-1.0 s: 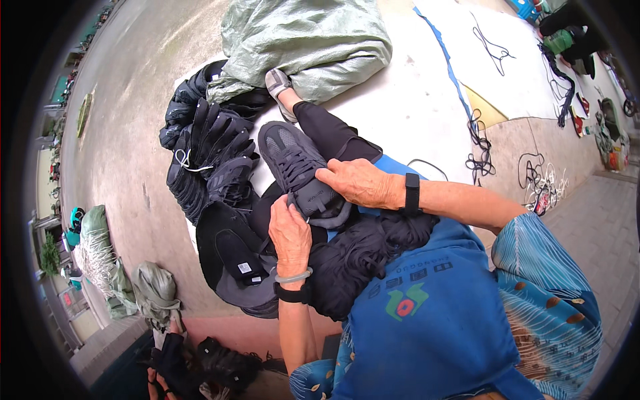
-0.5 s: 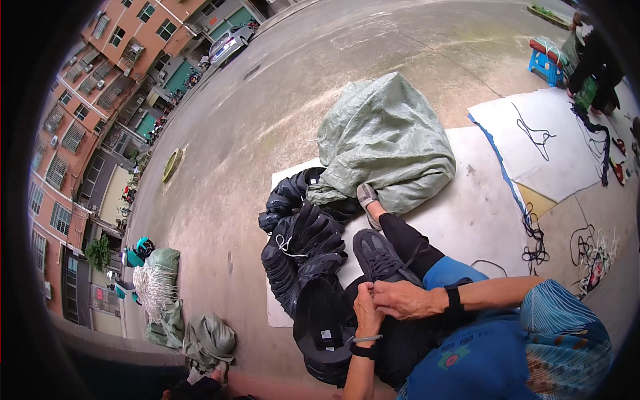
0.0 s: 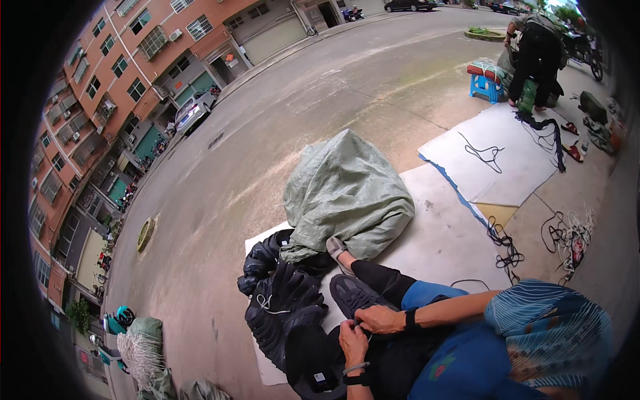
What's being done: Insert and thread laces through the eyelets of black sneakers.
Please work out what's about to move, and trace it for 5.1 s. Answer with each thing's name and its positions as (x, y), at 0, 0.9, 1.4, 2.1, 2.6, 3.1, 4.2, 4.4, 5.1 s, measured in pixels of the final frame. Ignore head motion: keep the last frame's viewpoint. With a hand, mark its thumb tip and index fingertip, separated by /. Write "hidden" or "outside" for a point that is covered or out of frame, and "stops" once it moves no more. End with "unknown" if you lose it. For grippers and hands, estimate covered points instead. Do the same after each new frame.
black shoelace: (359, 308) (362, 311) (369, 309) (390, 312) (380, 315) (380, 317) (370, 315) stops
left hand: (357, 327)/(352, 323) (360, 335)/(357, 336) (381, 317)/(391, 319) (433, 332)/(439, 332) (360, 323)/(356, 323) (353, 325)/(353, 327) (351, 320)/(356, 320) (356, 317)/(354, 317) (348, 319)/(351, 326)
right hand: (361, 326)/(361, 320) (373, 342)/(380, 345) (414, 350)/(421, 353) (400, 320)/(403, 328) (402, 341)/(409, 348) (401, 336)/(405, 345) (397, 331)/(401, 338) (397, 326)/(400, 332) (386, 344)/(394, 339)

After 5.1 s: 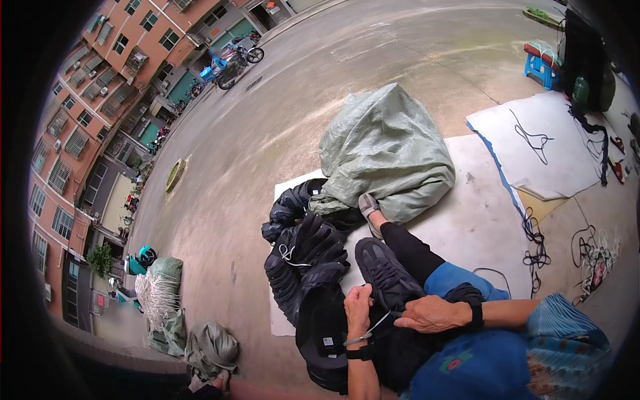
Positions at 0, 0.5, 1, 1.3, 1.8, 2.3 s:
right hand: (400, 322)/(409, 317) (410, 273)/(411, 269) (404, 275)/(403, 273) (409, 268)/(404, 263) (415, 275)/(410, 273) (412, 275)/(410, 273)

